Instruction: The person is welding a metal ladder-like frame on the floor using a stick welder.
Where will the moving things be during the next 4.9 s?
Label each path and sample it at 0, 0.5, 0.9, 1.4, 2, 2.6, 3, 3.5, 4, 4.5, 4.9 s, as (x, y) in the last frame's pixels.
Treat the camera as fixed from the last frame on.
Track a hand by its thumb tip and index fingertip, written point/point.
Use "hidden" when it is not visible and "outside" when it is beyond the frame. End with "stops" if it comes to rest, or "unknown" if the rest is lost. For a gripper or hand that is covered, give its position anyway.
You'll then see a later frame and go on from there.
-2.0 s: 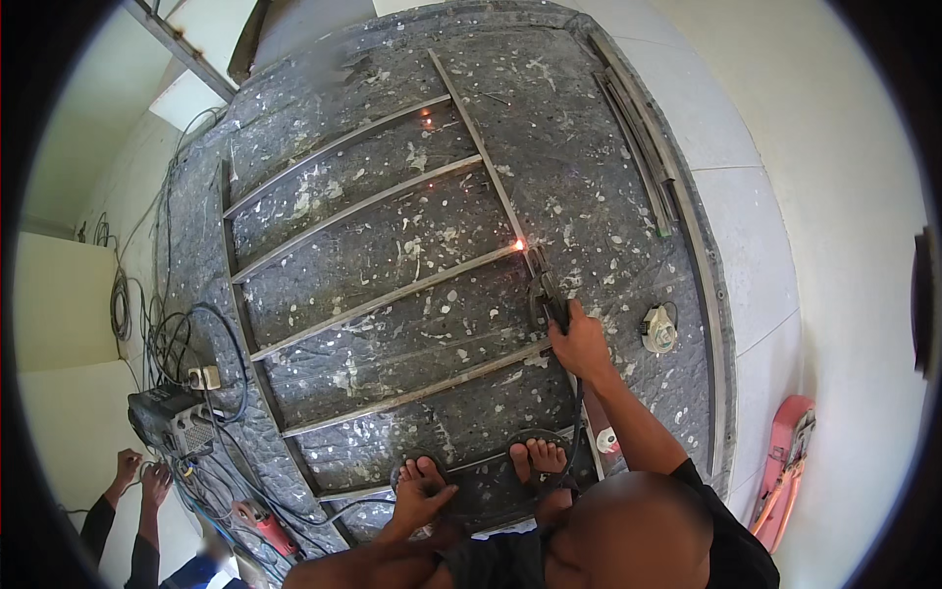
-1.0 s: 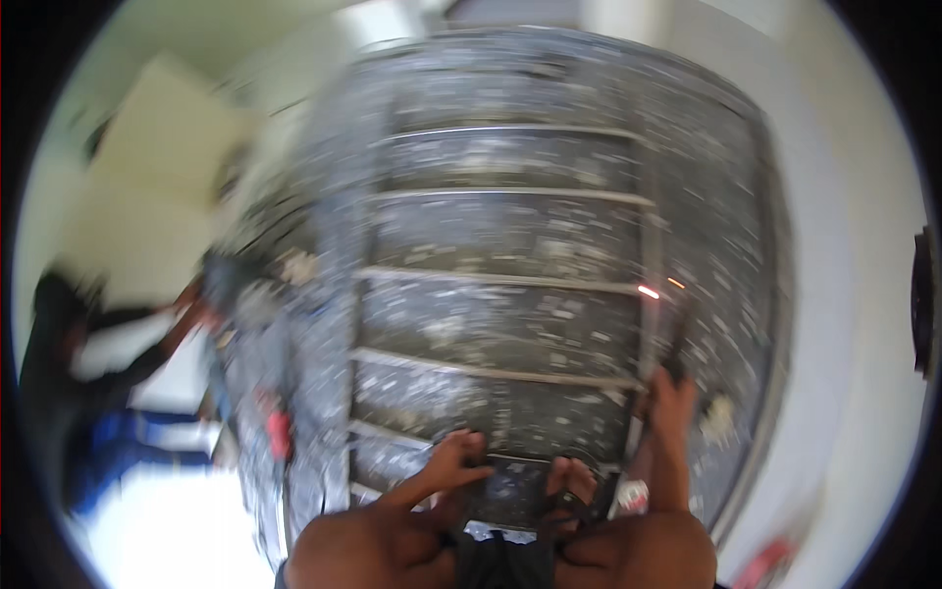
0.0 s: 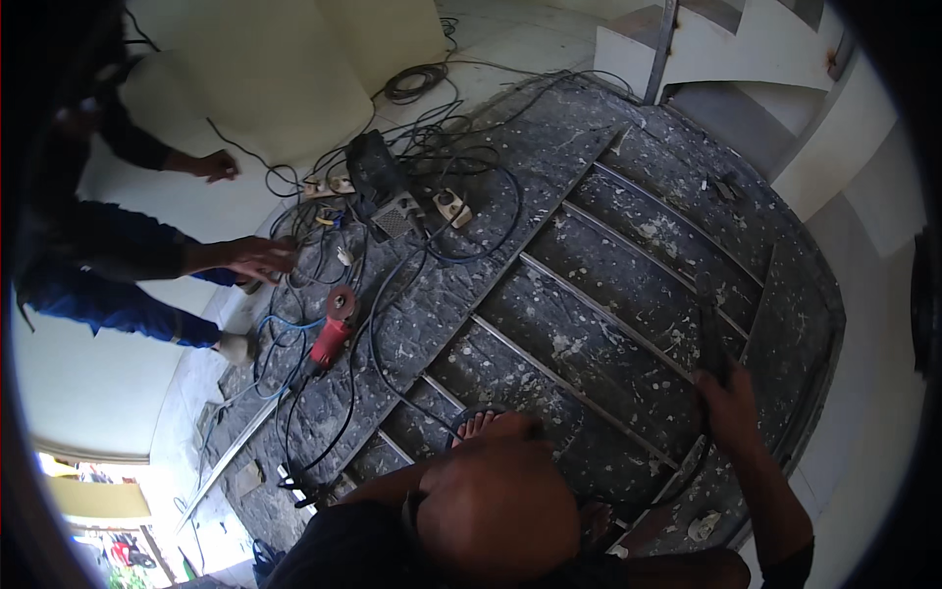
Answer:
black electrode holder: (712, 348) (564, 303) (546, 293) (543, 295) stops
right hand: (707, 370)/(709, 365) (560, 326)/(573, 320) (543, 316)/(557, 309) (540, 318)/(553, 310) stops

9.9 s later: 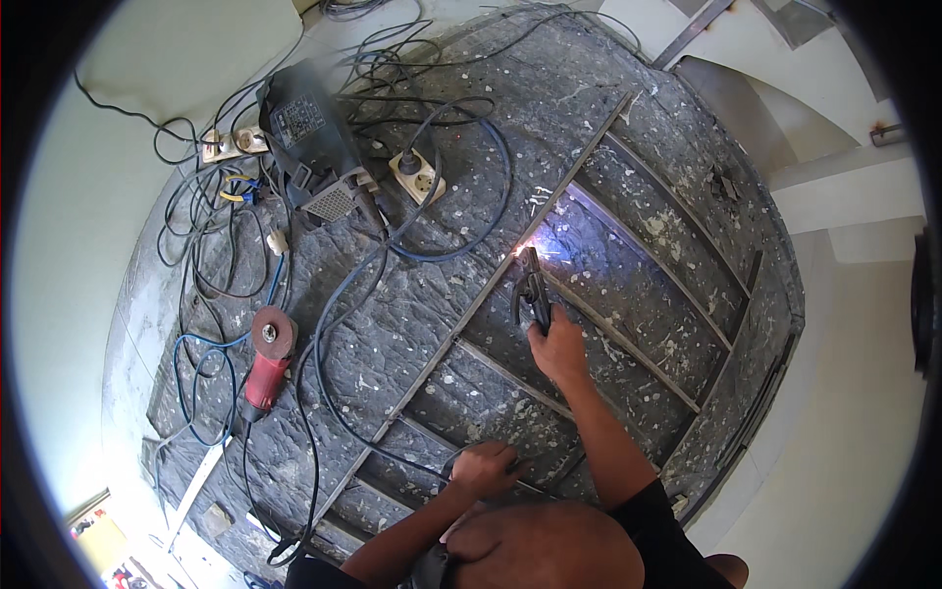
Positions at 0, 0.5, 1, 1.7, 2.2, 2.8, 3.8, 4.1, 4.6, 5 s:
black electrode holder: (536, 290) (540, 291) (537, 291) (563, 302) (600, 329) (702, 366) (716, 373) (704, 368) (724, 384) (684, 389)
left hand: (528, 464)/(506, 466) (528, 464)/(506, 464) (528, 464)/(505, 464) (527, 464)/(506, 464) (524, 463)/(504, 459) (581, 368)/(590, 349) (600, 321)/(597, 315) (599, 319)/(597, 314) (598, 324)/(598, 316) (603, 444)/(599, 425)
right hand: (535, 324)/(549, 317) (538, 322)/(552, 318) (534, 322)/(549, 317) (554, 331)/(567, 327) (585, 356)/(592, 353) (680, 377)/(679, 381) (692, 390)/(691, 393) (679, 387)/(680, 391) (711, 391)/(704, 387) (709, 406)/(666, 385)

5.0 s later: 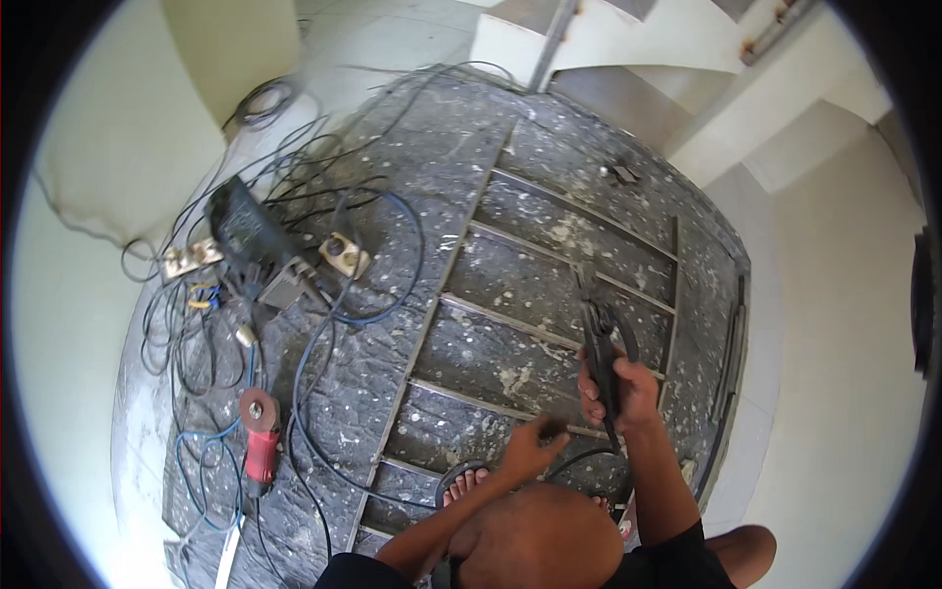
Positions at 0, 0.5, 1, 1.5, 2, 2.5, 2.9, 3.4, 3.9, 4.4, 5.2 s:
black electrode holder: (601, 350) (547, 356) (558, 383) (622, 411) (582, 387) (575, 374) (573, 369) (592, 400) (596, 406) stops
left hand: (567, 432)/(560, 417) (573, 367)/(588, 374) (541, 369)/(566, 375) (629, 407)/(617, 409) (600, 382)/(574, 386) (588, 373)/(567, 379) (583, 367)/(565, 373) (605, 404)/(580, 407) (610, 411)/(585, 412) (612, 415)/(587, 417) (610, 411)/(584, 410)
right hand: (627, 356)/(586, 354) (570, 389)/(570, 369) (700, 424)/(704, 398) (633, 574)/(634, 569) outside outside outside outside outside outside outside

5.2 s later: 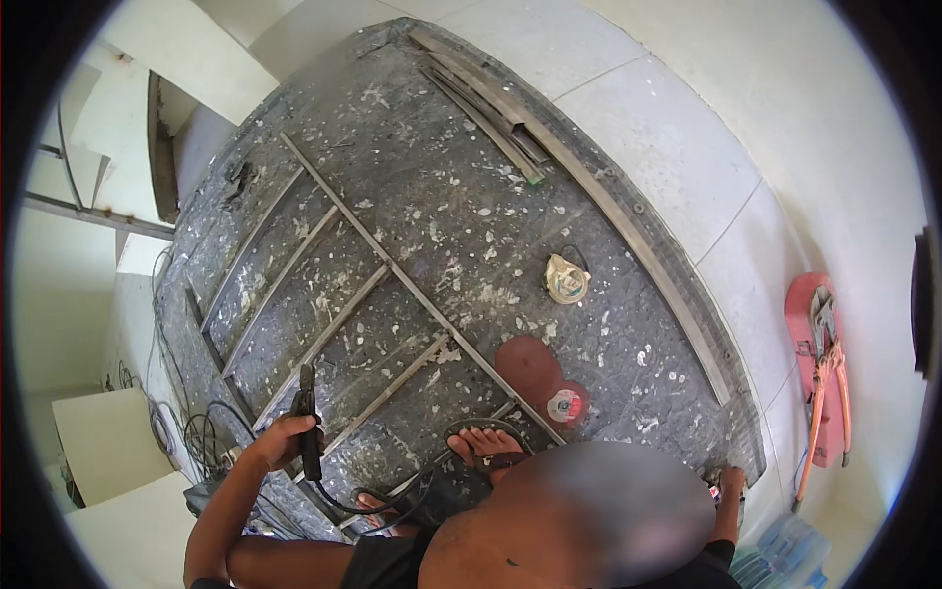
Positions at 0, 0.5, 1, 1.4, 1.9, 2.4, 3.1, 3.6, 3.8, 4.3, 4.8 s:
black electrode holder: (306, 421) (312, 427) (315, 426) (310, 456) (312, 460) (316, 456) (310, 456) (225, 401) (130, 342) (68, 386) (229, 144)
long welding rod: hidden hidden (482, 213) (356, 269) (219, 393) (196, 421) (180, 451) (156, 317) (66, 286) hidden (168, 123)
dark welding cable: (386, 521) (386, 521) (386, 521) (386, 521) (386, 521) (386, 521) (386, 521) (386, 521) (386, 521) (342, 366) (396, 429)
left hand: (311, 419)/(318, 424) (328, 441)/(328, 424) (335, 485)/(316, 424) (323, 507)/(304, 457) (313, 493)/(294, 457) (315, 489)/(299, 454) (309, 488)/(292, 457) (247, 457)/(240, 417) (148, 412)/(172, 361) (218, 504)/(240, 473) (318, 480)/(331, 468)
right hand: (729, 467)/(730, 472) (798, 359)/(812, 363) (556, 57)/(541, 42) (383, 68)/(361, 46) (97, 265)/(100, 224) (99, 330)/(89, 296) (95, 388)/(87, 341) (168, 291)/(179, 259) (191, 417)/(184, 387) (67, 392)/(83, 368) (228, 169)/(244, 157)

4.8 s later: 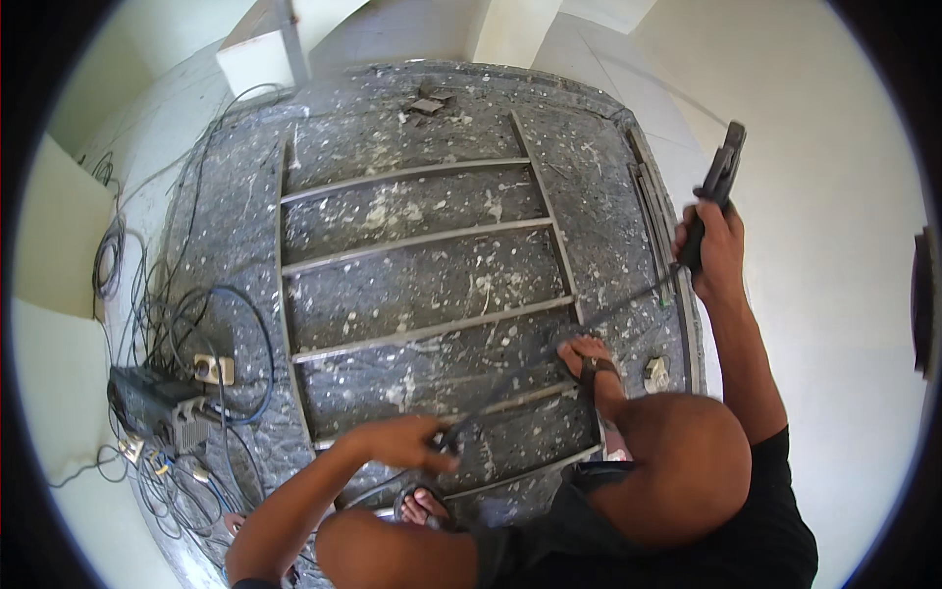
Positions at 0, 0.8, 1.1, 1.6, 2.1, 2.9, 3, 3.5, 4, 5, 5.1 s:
black electrode holder: (714, 194) (642, 217) (631, 208) (643, 215) (673, 275) (658, 292) (657, 294) (655, 294) (672, 279) (653, 292) (653, 292)
long welding rod: (659, 84) (572, 171) (562, 164) (575, 166) (613, 221) (607, 239) stops
dark welding cable: (453, 433) (452, 416) (463, 408) (474, 383) (488, 386) (517, 364) stops
left hand: (456, 468)/(449, 456) (452, 431)/(427, 434) (443, 429)/(429, 432) (449, 411)/(436, 415) (466, 395)/(462, 385) (388, 254)/(387, 253) stops
right hand: (700, 202)/(691, 196) (639, 232)/(640, 234) (628, 226)/(628, 225) (641, 231)/(641, 232) (667, 293)/(671, 292) (655, 313)/(665, 302) (654, 315)/(664, 303) (653, 314)/(662, 306) (661, 301)/(663, 304) (651, 315)/(662, 306) (650, 315)/(661, 305)

